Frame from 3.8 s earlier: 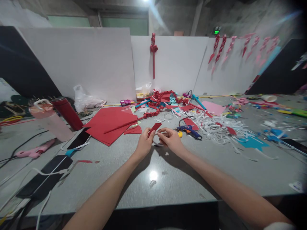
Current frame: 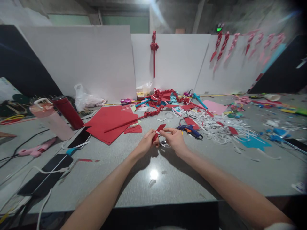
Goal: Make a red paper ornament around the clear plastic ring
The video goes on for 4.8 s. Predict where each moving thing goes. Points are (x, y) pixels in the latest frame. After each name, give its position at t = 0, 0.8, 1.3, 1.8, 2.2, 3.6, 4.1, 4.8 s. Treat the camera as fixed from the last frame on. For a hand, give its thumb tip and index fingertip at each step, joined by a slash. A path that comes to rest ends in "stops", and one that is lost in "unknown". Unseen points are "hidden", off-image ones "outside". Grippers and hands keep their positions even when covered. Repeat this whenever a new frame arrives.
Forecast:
left hand: (157, 131)/(157, 137) (155, 131)/(158, 141) (157, 133)/(158, 142) stops

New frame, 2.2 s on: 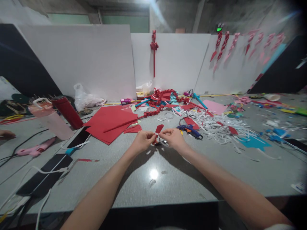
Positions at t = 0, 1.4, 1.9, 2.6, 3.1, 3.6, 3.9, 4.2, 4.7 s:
left hand: (159, 136)/(157, 144) (160, 133)/(159, 143) (161, 133)/(159, 142) (160, 134)/(159, 143) (157, 129)/(156, 139) (155, 128)/(155, 137) (156, 128)/(156, 137) (157, 130)/(156, 140) (159, 131)/(158, 137)
right hand: (156, 134)/(160, 137) (158, 132)/(161, 135) (158, 132)/(161, 135) (156, 132)/(162, 136) (157, 131)/(159, 134) (158, 130)/(158, 132) (158, 131)/(158, 128) (158, 132)/(158, 134) (157, 134)/(159, 136)

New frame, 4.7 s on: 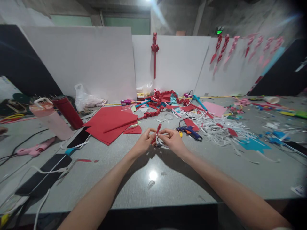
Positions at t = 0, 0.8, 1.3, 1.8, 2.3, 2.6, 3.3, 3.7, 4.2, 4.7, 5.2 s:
left hand: (159, 132)/(158, 138) (159, 136)/(160, 136) (155, 134)/(157, 133) (154, 132)/(155, 132) (158, 133)/(157, 133) (158, 133)/(158, 133) (161, 137)/(158, 136) stops

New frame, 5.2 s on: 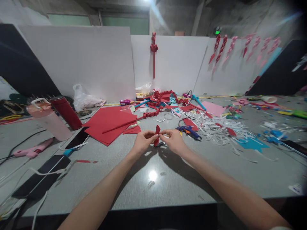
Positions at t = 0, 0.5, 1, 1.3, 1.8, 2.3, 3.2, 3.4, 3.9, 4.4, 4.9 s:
right hand: (159, 135)/(157, 138) (157, 135)/(155, 135) (155, 137)/(152, 135) (155, 138)/(152, 136) (157, 135)/(156, 135) (159, 134)/(156, 135) (157, 134)/(157, 138) (157, 135)/(156, 137) (157, 136)/(155, 138) (155, 136)/(153, 137) (153, 139)/(151, 139)

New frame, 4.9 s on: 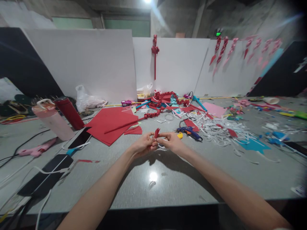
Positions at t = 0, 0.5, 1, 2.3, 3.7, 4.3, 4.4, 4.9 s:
small red paper ornament with white loop: (156, 136) (158, 136) (156, 133) (156, 133) (162, 142) (158, 135) stops
dark blue hot glue gun: (190, 132) (190, 132) (190, 132) (190, 132) (190, 132) (187, 129) (186, 128) (191, 117)
left hand: (158, 138)/(158, 137) (161, 138)/(158, 137) (158, 134)/(155, 136) (157, 136)/(155, 132) (166, 145)/(163, 150) (160, 135)/(157, 138) stops
right hand: (154, 140)/(153, 139) (158, 136)/(157, 138) (158, 135)/(158, 137) (157, 135)/(156, 137) (161, 120)/(161, 119) (184, 132)/(190, 134) (186, 132)/(189, 133) (189, 121)/(194, 121)

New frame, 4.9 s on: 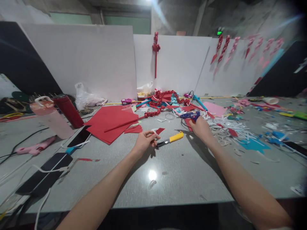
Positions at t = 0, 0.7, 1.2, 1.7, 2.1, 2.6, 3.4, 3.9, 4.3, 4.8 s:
small red paper ornament with white loop: (157, 133) (157, 135) (157, 135) (157, 135) (157, 135) (157, 135) (158, 133) (165, 140) (166, 143) (165, 144)
dark blue hot glue gun: (191, 116) (173, 123) (172, 124) (171, 125) (171, 125) (171, 125) (186, 125) (192, 128) stops
left hand: (159, 134)/(156, 135) (160, 136)/(160, 136) (161, 137)/(160, 136) (160, 137)/(160, 135) (159, 136)/(160, 135) (159, 136)/(160, 134) (161, 135)/(160, 133) (167, 143)/(168, 139) (169, 145)/(171, 142) (168, 147)/(170, 142)
right hand: (190, 120)/(195, 120) (174, 127)/(177, 128) (173, 129)/(174, 127) (175, 128)/(175, 128) (175, 128)/(172, 124) (176, 129)/(174, 127) (187, 128)/(190, 128) (166, 131)/(166, 136) (168, 140)/(165, 141) (166, 138)/(166, 138)

